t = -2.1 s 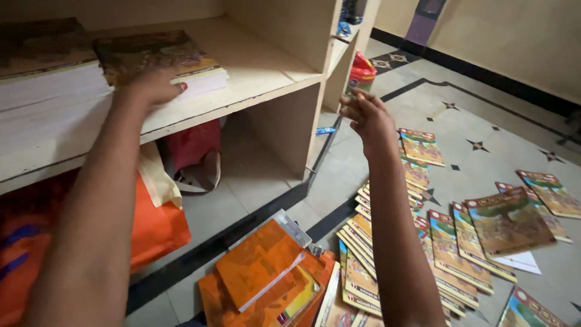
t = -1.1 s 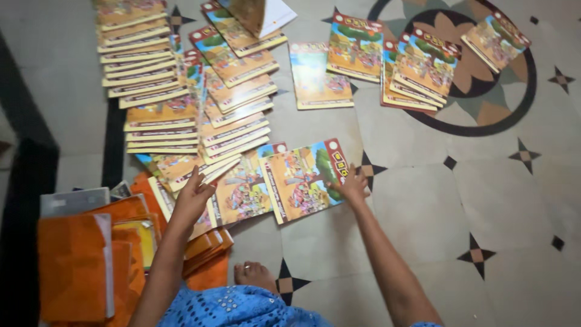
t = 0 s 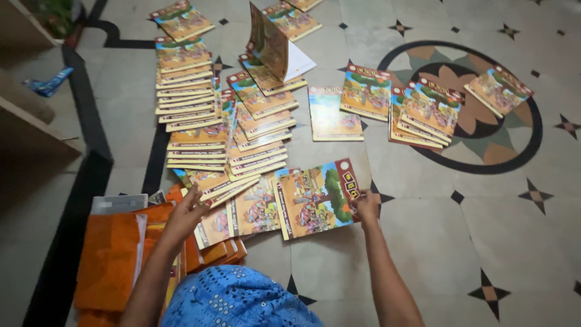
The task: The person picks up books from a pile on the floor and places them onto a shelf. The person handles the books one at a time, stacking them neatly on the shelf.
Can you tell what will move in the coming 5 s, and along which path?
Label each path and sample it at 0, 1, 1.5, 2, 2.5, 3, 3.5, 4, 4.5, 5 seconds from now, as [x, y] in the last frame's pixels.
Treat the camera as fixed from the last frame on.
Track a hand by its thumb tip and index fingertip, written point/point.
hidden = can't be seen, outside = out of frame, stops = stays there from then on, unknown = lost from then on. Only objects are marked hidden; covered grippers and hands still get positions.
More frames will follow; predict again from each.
illustrated textbook with tree cover: [318, 198] outside outside outside outside outside outside outside outside outside
left hand: [208, 204]/[195, 184] outside outside outside outside outside outside outside outside outside
right hand: [349, 198]/[357, 190] [31, 84]/[14, 6] [63, 175]/[60, 158] outside outside outside outside outside outside outside

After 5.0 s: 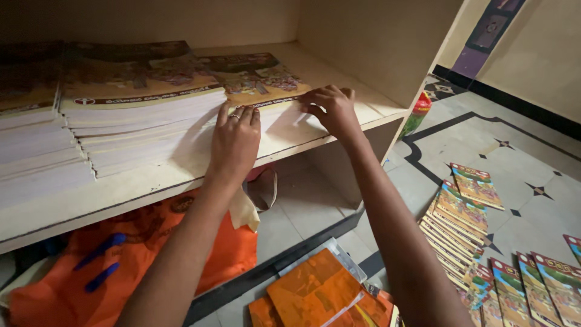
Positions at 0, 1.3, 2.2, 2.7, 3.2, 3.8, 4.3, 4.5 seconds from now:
left hand: [252, 123]/[254, 111] [248, 119]/[253, 111] [243, 116]/[247, 114] [243, 116]/[245, 116] [270, 154]/[269, 154] [425, 315]/[421, 309] outside outside
right hand: [304, 109]/[302, 101] [353, 94]/[346, 104] [317, 99]/[317, 92] [318, 108]/[320, 94] [445, 256]/[432, 229] outside outside outside

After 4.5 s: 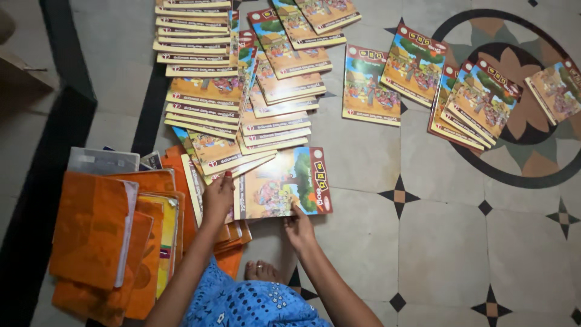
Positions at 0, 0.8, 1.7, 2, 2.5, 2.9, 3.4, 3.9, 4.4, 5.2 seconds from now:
illustrated textbook with tree cover: [281, 184] [322, 199] hidden hidden hidden hidden hidden hidden hidden hidden
left hand: [229, 175]/[233, 189] [222, 208]/[191, 176] unknown
right hand: [294, 201]/[291, 203] [334, 222]/[343, 205] [7, 320]/outside unknown

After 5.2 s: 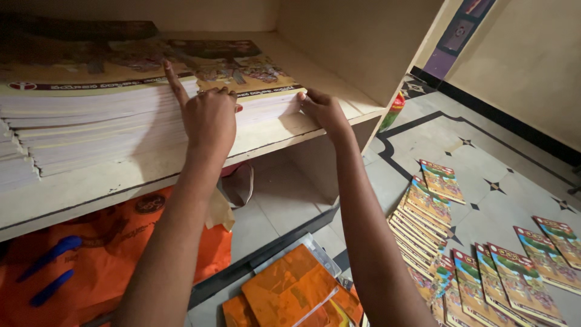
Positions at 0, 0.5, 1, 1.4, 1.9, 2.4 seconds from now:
illustrated textbook with tree cover: [234, 70] [232, 70] [247, 74] hidden hidden hidden
left hand: [230, 98]/[229, 118] [228, 95]/[227, 111] [262, 115]/[261, 97] [341, 239]/[347, 219] outside/[386, 323] outside
right hand: [300, 94]/[300, 88] [301, 94]/[299, 87] [342, 117]/[342, 101] [478, 279]/[461, 274] outside outside

